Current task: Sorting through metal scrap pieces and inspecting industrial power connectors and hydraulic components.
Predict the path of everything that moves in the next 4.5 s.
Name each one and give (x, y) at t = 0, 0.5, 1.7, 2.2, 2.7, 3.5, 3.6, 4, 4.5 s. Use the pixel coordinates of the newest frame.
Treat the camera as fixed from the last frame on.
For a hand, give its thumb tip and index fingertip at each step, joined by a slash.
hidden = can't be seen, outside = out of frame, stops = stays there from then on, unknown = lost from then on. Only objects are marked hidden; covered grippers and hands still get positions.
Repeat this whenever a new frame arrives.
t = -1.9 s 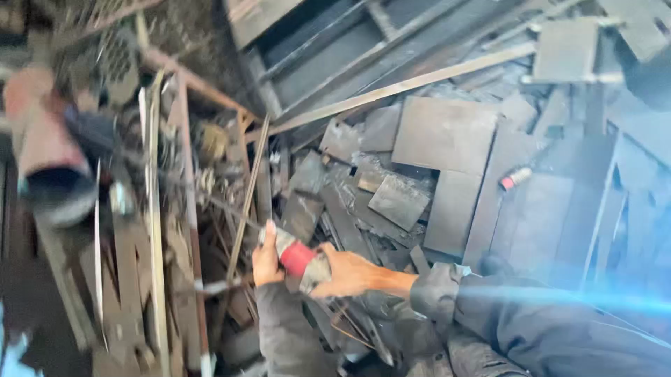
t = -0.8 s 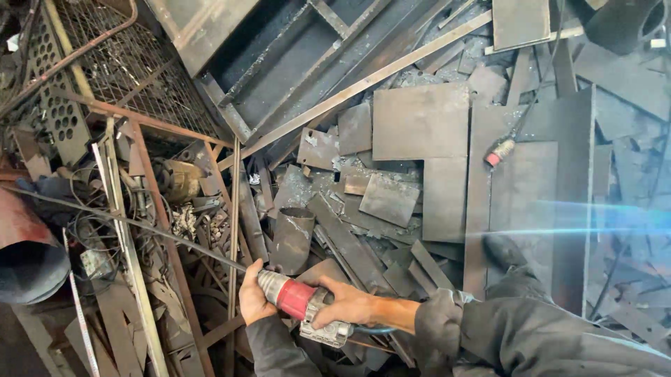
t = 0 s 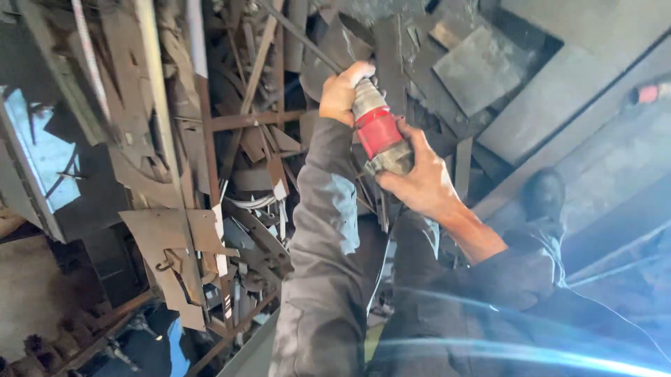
red and white power plug with black cable: (368, 103) (416, 122) (383, 7) stops
red power socket with boxy grey base: (386, 146) (425, 134) outside (536, 175) (565, 168) outside outside outside outside
faded red and grey power plug with cable: (652, 93) (652, 93) (652, 93) (640, 115) (627, 136) outside outside outside outside
left hand: (368, 66)/(369, 74) (419, 75)/(415, 81) (569, 200)/(565, 171) (560, 187)/(543, 160) (575, 179)/(562, 151) (644, 185)/(661, 149) (649, 183)/(670, 149) (653, 183)/outside (670, 199)/outside
right hand: (381, 177)/(402, 123) (414, 168)/(442, 127) (637, 196)/(660, 185) unknown

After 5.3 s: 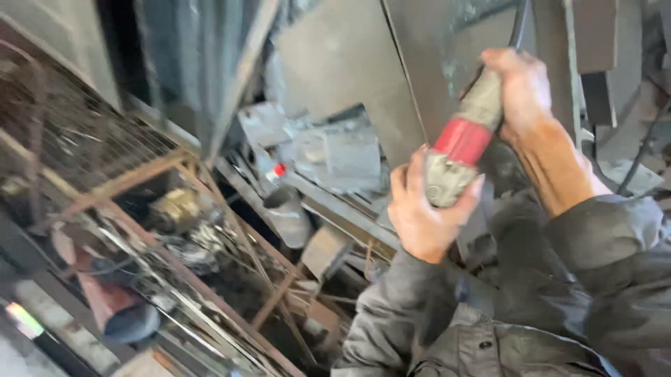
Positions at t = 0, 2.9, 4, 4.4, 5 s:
red power socket with boxy grey base: (453, 164) (377, 51) stops
faded red and grey power plug with cable: (481, 103) (384, 21) stops

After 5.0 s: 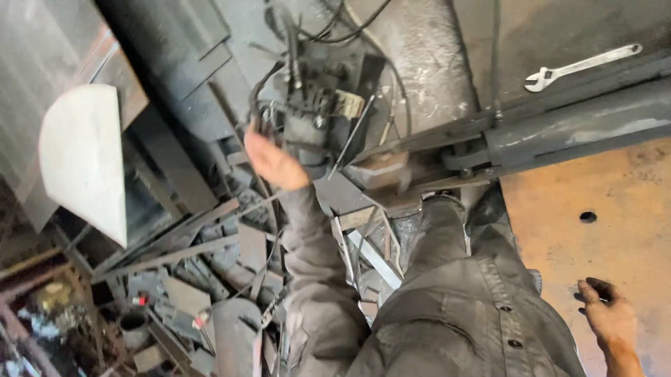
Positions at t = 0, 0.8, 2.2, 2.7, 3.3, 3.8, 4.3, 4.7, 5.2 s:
hydraulic valve lever with black knob: hidden hidden hidden (300, 100) (293, 97) (291, 96) (297, 87) (299, 83) (301, 83)
left hand: (259, 138)/(257, 125) (308, 90)/(305, 98) (358, 105)/(352, 115) (255, 66)/(253, 73) (248, 61)/(246, 62) (248, 58)/(247, 57) (252, 50)/(257, 52) (262, 50)/(262, 55) (267, 55)/(263, 58)
right hand: (582, 282)/(587, 282) (600, 320)/(602, 320) (576, 296)/(579, 293) (586, 294)/(586, 293) (557, 270)/(558, 268) (546, 263)/(547, 263) (441, 154)/(444, 152) (372, 120)/(374, 117) (356, 106)/(358, 105)

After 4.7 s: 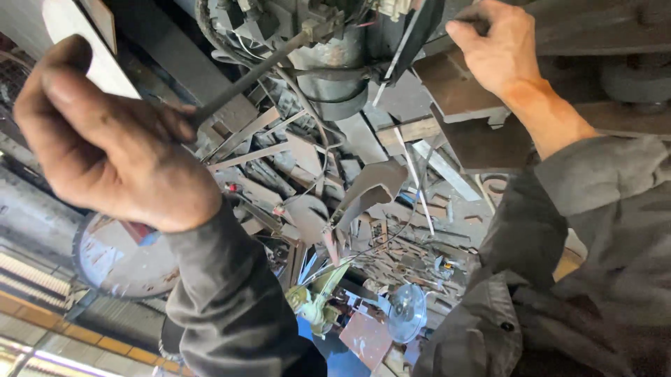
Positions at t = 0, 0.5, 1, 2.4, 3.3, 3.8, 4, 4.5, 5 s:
hydraulic valve lever with black knob: (246, 82) (252, 75) (244, 84) (167, 76) (245, 84) (261, 87) (262, 89) (224, 116) (228, 106)
left hand: (62, 91)/(100, 65) (84, 101)/(111, 72) (75, 101)/(114, 82) (201, 149)/(182, 122) (267, 115)/(226, 100) (300, 124)/(234, 94) (320, 116)/(226, 96) (277, 119)/(189, 96) (204, 231)/(203, 154)
right hand: (458, 31)/(463, 20) (424, 2)/outside (456, 10)/(467, 9) (561, 133)/(565, 139) (461, 88)/(472, 66) (434, 67)/(441, 49) (651, 79)/(659, 77) (648, 181)/(649, 183) outside

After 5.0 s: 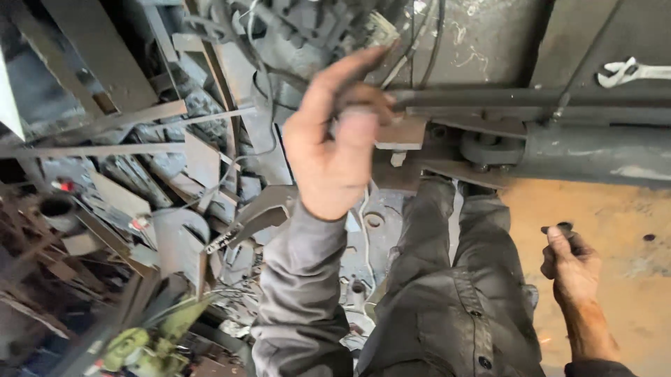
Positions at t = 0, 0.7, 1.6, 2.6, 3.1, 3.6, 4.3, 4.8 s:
hydraulic valve lever with black knob: (338, 49) (401, 29) (434, 90) (410, 96) (257, 44) hidden hidden hidden
left hand: (391, 111)/(380, 64) (384, 41)/(381, 40) (440, 100)/(428, 94) (411, 99)/(398, 94) outside outside (416, 295)/(404, 282) (380, 349)/(378, 349)
right hand: (552, 232)/(544, 233) (525, 223)/(520, 228) (525, 226)/(513, 229) (532, 232)/(522, 232) (555, 236)/(540, 233) (597, 260)/(577, 258) (581, 292)/(572, 292) (379, 331)/(384, 323)

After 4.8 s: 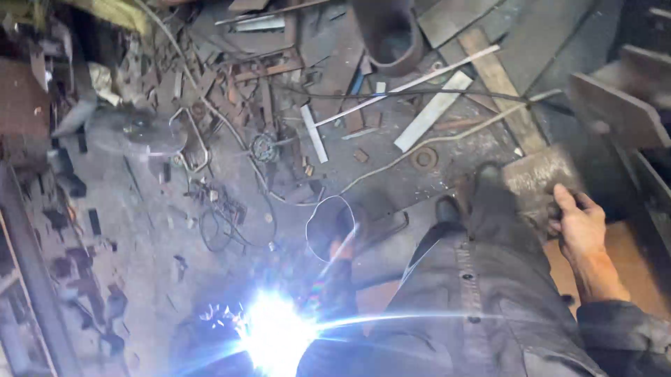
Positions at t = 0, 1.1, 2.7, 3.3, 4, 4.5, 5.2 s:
left hand: (353, 234)/(343, 233) (247, 145)/(249, 150) unknown
right hand: (564, 187)/(559, 190) (311, 32)/(320, 38) outside outside outside outside outside

